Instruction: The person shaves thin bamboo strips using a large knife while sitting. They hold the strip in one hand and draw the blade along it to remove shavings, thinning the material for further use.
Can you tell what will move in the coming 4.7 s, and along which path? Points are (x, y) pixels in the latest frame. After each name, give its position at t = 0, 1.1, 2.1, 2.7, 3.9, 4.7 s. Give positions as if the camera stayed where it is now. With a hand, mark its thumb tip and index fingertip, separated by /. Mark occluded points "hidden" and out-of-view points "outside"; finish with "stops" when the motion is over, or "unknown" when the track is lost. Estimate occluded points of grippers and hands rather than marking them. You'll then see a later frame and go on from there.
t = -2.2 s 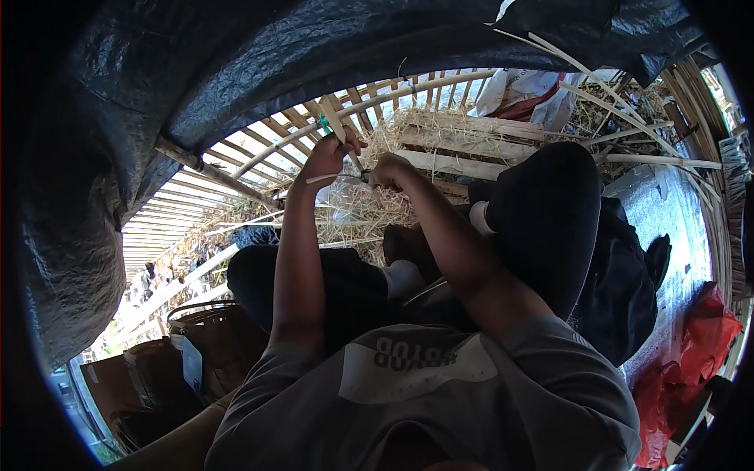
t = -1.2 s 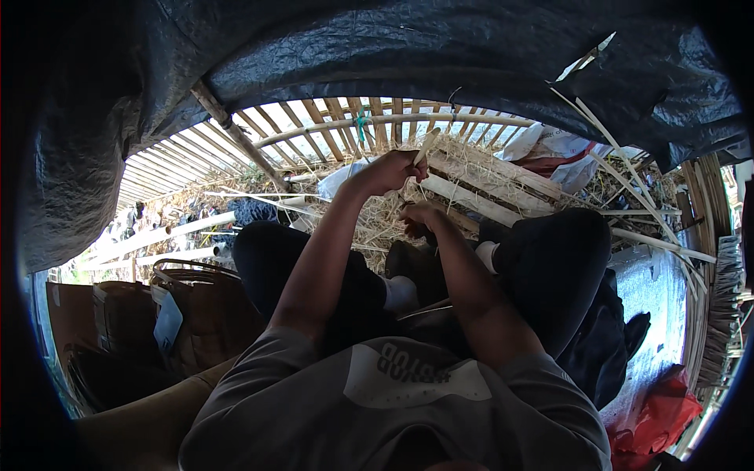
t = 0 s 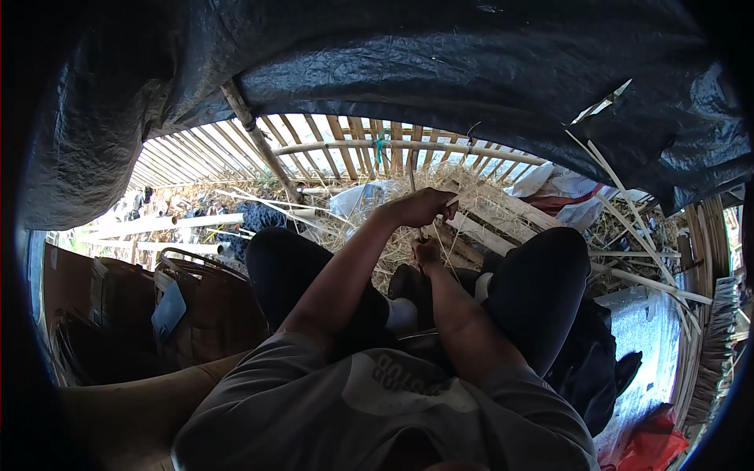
large knife with black curved handle: (421, 233) (464, 207) (407, 154) (393, 212) (394, 235) (386, 236)
long flat bamboo strip: (441, 214) (393, 167) (382, 171) (387, 183) (371, 232) (360, 239)
left hand: (434, 213)/(449, 213) (400, 155)/(398, 152) (389, 162)/(378, 159) (392, 203)/(387, 191) (381, 216)/(374, 218) (375, 209)/(366, 216)
right hand: (410, 240)/(413, 248) (488, 228)/(490, 231) (410, 182)/(408, 192) (396, 225)/(398, 236) (398, 245)/(410, 243) (389, 232)/(407, 249)

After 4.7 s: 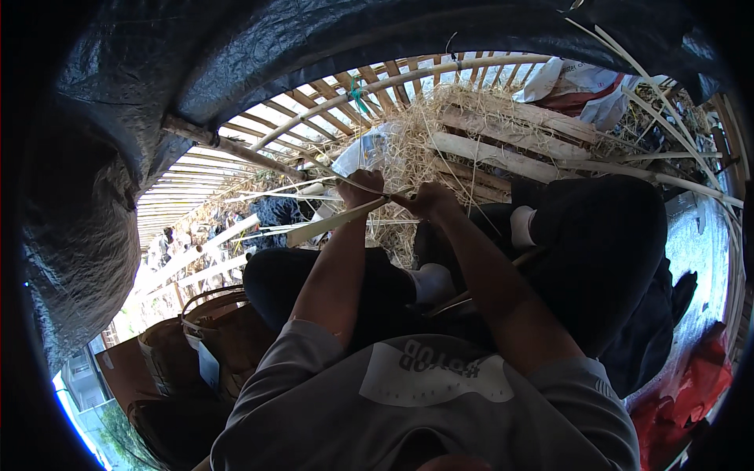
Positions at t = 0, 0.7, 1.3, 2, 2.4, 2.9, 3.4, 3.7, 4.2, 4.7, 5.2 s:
large knife with black curved handle: (395, 197) (393, 201) (396, 202) (411, 193) (411, 194) (415, 212) (425, 229) stops
long flat bamboo strip: (369, 207) (363, 215) (365, 222) (391, 219) (393, 224) (400, 243) (422, 270) (421, 274) stops
left hand: (373, 170)/(367, 180) (368, 173)/(363, 185) (371, 194)/(369, 198) (370, 185)/(365, 192) (370, 183)/(365, 191) (373, 202)/(367, 208) (389, 222)/(384, 226) (390, 223)/(383, 229) stops
right hand: (393, 196)/(423, 204) (405, 191)/(422, 201) (407, 194)/(422, 196) (423, 180)/(441, 181) (426, 182)/(443, 185) (425, 199)/(443, 204) (440, 218)/(455, 224) (442, 219)/(455, 224) (441, 220)/(452, 227) stops

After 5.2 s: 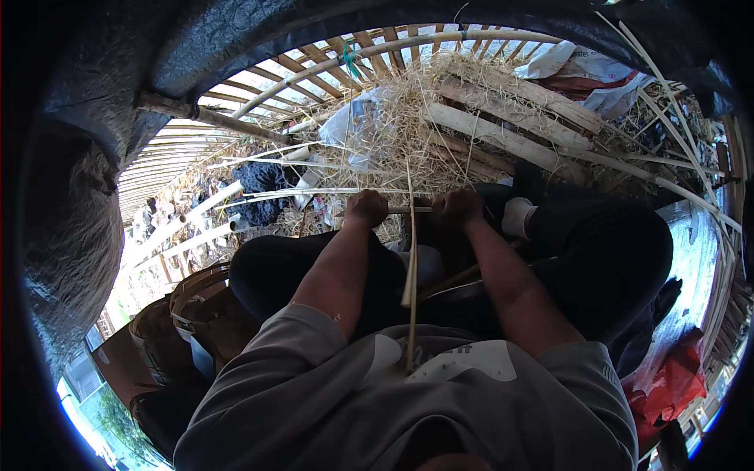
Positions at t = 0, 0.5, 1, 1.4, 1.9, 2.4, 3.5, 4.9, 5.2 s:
large knife with black curved handle: (419, 210) (420, 192) (413, 184) (397, 85) (409, 79) (380, 126) (372, 106) (341, 129) (348, 118)
long flat bamboo strip: (413, 253) (423, 247) (415, 255) (301, 127) (208, 174) (209, 179) (341, 107) (312, 135) (323, 128)
left hand: (382, 198)/(375, 204) (379, 174)/(376, 174) (407, 261)/(422, 258) (327, 127)/(323, 117) (194, 169)/(209, 154) (193, 178)/(209, 161) (377, 116)/(390, 130) (331, 113)/(334, 136) (345, 110)/(344, 132)
right hand: (435, 200)/(446, 208) (434, 188)/(450, 193) (429, 182)/(441, 187) (394, 100)/(424, 120) (417, 166)/(442, 154) (400, 172)/(427, 148) (404, 165)/(403, 128) (508, 185)/(509, 180) (512, 179)/(514, 175)

